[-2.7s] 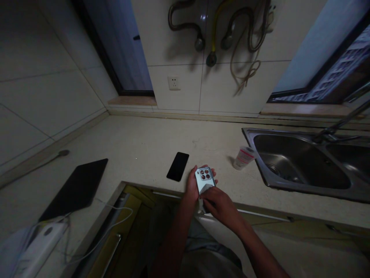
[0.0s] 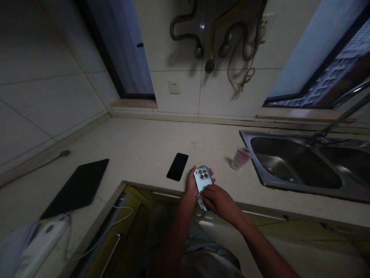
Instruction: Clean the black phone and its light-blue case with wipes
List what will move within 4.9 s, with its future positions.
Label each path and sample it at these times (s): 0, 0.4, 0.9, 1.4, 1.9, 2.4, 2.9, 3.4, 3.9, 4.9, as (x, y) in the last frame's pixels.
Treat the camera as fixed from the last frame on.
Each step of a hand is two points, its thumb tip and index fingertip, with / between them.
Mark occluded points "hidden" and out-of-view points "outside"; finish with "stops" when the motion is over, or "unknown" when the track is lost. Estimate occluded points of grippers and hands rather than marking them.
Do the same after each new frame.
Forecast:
small white wipe: (201, 201) (208, 193) (197, 171) (198, 188) (211, 202) (213, 193) (219, 173) (207, 184) (207, 169) (196, 163)
right hand: (203, 198)/(202, 200) (212, 193)/(211, 195) (200, 170)/(197, 171) (200, 191)/(199, 194) (216, 205)/(215, 209) (220, 191)/(218, 194) (224, 171)/(222, 173) (209, 185)/(207, 186) (207, 176)/(205, 177) (200, 162)/(198, 163)

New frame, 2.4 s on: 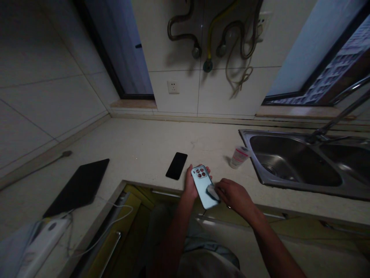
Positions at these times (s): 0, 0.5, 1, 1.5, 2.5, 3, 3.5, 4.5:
light-blue phone case: (205, 186) (207, 186) (203, 191) (204, 189) (205, 185) (204, 183) (203, 181) (209, 172)
small white wipe: (212, 192) (218, 172) (206, 182) (206, 168) (195, 162) (196, 185) (210, 192) (217, 202)
right hand: (219, 189)/(216, 193) (222, 170)/(220, 172) (208, 183)/(205, 185) (206, 175)/(204, 176) (199, 161)/(196, 162) (199, 187)/(194, 187) (213, 197)/(207, 195) (215, 191)/(217, 187)

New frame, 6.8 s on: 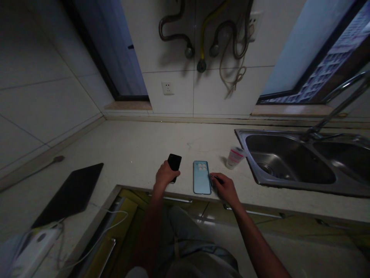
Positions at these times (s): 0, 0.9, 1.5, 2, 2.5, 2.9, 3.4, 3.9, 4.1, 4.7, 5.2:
black phone with white back: (172, 168) (189, 171) (189, 172) (192, 175) (192, 177) (192, 176) (189, 171) (186, 169) stops
small white wipe: (213, 179) (212, 167) (183, 162) (183, 158) (183, 160) (187, 159) (192, 159) (190, 162) stops
left hand: (178, 173)/(171, 166) (187, 165)/(196, 168) (176, 161)/(193, 161) (180, 162)/(195, 163) (181, 162)/(195, 163) (181, 162)/(195, 163) (179, 162)/(193, 162) (178, 163)/(191, 163) (178, 163)/(191, 164) (179, 163)/(191, 164) (183, 163)/(192, 165)
right hand: (213, 178)/(209, 176) (217, 165)/(214, 161) (184, 169)/(180, 163) (183, 159)/(183, 153) (184, 161)/(182, 154) (188, 158)/(186, 154) (189, 164)/(187, 158) (187, 172)/(184, 167) stops

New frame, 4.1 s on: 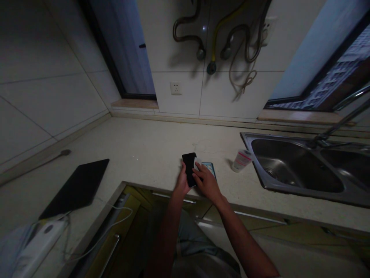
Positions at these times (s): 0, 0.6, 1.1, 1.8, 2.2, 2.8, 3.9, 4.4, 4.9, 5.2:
black phone with white back: (191, 170) (191, 170) (191, 170) (191, 171) (192, 171) (192, 170) (197, 175) (197, 174) (193, 171) (194, 171)
small white wipe: (197, 162) (197, 163) (197, 163) (198, 165) (195, 164) (199, 173) (184, 159) (191, 160) (198, 160) (197, 170)
left hand: (184, 163)/(197, 164) (185, 163)/(197, 165) (189, 163)/(198, 165) (192, 165)/(198, 166) (188, 162)/(199, 164) (186, 162)/(199, 165) stops
right hand: (194, 175)/(190, 170) (194, 175)/(191, 170) (194, 175)/(190, 169) (196, 175)/(192, 169) (191, 177)/(188, 170) (205, 187)/(195, 182) (187, 164)/(181, 162) (201, 160)/(196, 156) (198, 173)/(194, 165) (198, 184)/(193, 175)

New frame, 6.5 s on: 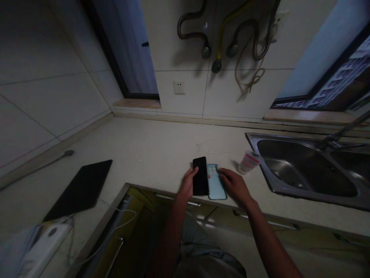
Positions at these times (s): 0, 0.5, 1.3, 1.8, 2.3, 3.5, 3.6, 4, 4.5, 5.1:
black phone with white back: (200, 176) (199, 176) (197, 175) (191, 175) (192, 177) (201, 177) (202, 178) (206, 180) (210, 181) (210, 181)
small white wipe: (217, 171) (218, 170) (217, 170) (217, 171) (217, 173) (216, 173) (219, 172) (223, 172) (225, 170) (228, 172)
right hand: (222, 175)/(218, 170) (221, 176)/(218, 171) (221, 176)/(218, 171) (221, 176)/(218, 171) (219, 178)/(217, 172) (221, 179)/(217, 174) (222, 179)/(219, 173) (226, 183)/(223, 175) (222, 184)/(217, 179) (223, 184)/(220, 177)

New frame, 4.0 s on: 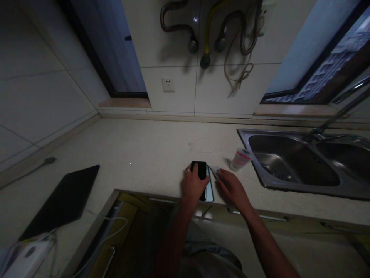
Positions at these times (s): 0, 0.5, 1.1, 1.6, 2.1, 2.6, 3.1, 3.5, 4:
light-blue phone case: (205, 183) (205, 183) (205, 183) (207, 182) (208, 181) (207, 179) (210, 176) stops
black phone with white back: (199, 181) (203, 181) (203, 181) (203, 181) (204, 181) (205, 178) (207, 177) stops
left hand: (209, 175)/(200, 164) (214, 176)/(205, 165) (213, 178)/(200, 166) (208, 182)/(199, 172) (208, 181)/(198, 170) (198, 171)/(193, 166) (204, 163)/(202, 162) (202, 161)/(202, 162) (199, 160)/(199, 160)
right hand: (219, 181)/(216, 173) (215, 183)/(211, 178) (216, 182)/(213, 176) (213, 194)/(212, 182) (211, 185)/(209, 176) (210, 183)/(210, 173) (212, 182)/(213, 174) (210, 176)/(206, 176) (209, 178)/(206, 178)

